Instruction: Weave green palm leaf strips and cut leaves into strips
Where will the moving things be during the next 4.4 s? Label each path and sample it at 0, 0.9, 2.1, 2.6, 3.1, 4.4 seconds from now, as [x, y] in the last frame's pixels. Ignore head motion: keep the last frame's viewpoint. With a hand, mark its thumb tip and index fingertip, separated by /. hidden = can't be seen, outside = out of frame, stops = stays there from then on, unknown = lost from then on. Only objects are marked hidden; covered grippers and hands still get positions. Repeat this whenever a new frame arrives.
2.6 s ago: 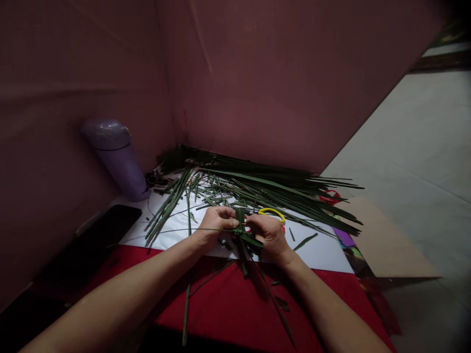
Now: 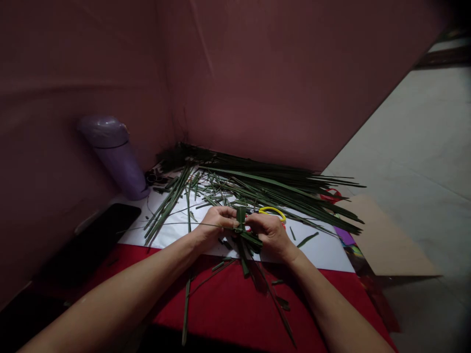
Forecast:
left hand: [242, 225]/[240, 220] [241, 226]/[239, 221] [241, 222]/[238, 216] [242, 223]/[237, 218] [242, 222]/[237, 218] [242, 217]/[242, 206]

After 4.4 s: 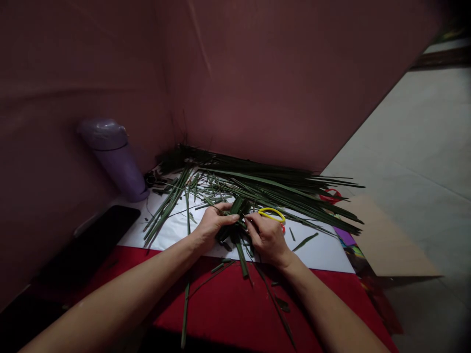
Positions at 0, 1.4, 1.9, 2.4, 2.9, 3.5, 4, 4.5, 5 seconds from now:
left hand: [241, 218]/[241, 207] [240, 216]/[238, 217] stops

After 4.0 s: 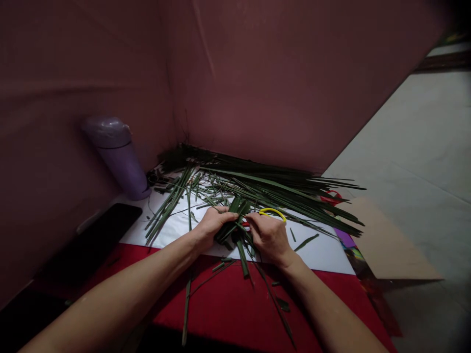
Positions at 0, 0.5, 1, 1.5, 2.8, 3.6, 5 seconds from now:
left hand: [241, 215]/[239, 217] [241, 216]/[239, 217] [241, 216]/[240, 216] [240, 217]/[239, 217] [235, 208]/[233, 214] stops
right hand: [250, 222]/[246, 220] [249, 222]/[245, 221] [247, 224]/[244, 225] [251, 224]/[247, 223] [265, 205]/[262, 208] [256, 205]/[254, 206] [250, 209]/[252, 212]

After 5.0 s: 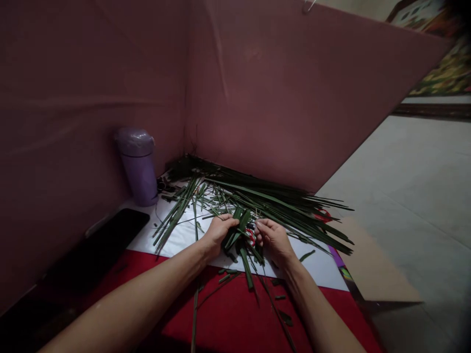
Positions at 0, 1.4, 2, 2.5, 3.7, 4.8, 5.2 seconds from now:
woven green palm leaf piece: [238, 227] [242, 235] [243, 234] [246, 234] [252, 241] stops
short thin palm rib pin: [257, 217] [250, 230] [251, 228] [252, 228] hidden hidden hidden
left hand: [242, 223]/[241, 224] [247, 228]/[243, 224] [247, 226]/[243, 226] [250, 228]/[246, 226] [257, 233]/[255, 234] [255, 233]/[253, 230] [255, 234]/[257, 231]
right hand: [257, 222]/[257, 225] [255, 235]/[250, 235] [258, 237]/[252, 234] [259, 236]/[254, 232] [260, 232]/[259, 234] stops

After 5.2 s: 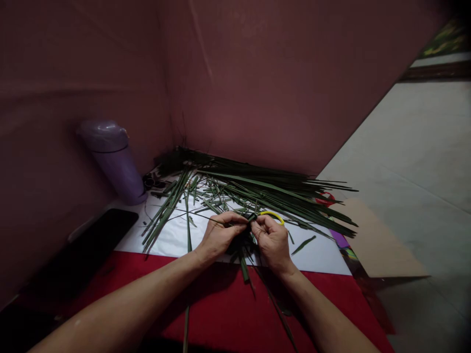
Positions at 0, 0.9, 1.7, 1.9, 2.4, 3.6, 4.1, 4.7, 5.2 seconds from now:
left hand: [246, 226]/[249, 222] [245, 223]/[243, 224] [248, 227]/[244, 227] [249, 228]/[243, 229] [249, 227]/[243, 227] [242, 222]/[236, 223] [243, 224]/[238, 222] [241, 226]/[241, 222] [240, 225]/[245, 222]
right hand: [252, 223]/[253, 229] [249, 225]/[249, 228] [250, 224]/[250, 229] [249, 222]/[251, 229] [249, 222]/[252, 229] [247, 228]/[244, 232] stops

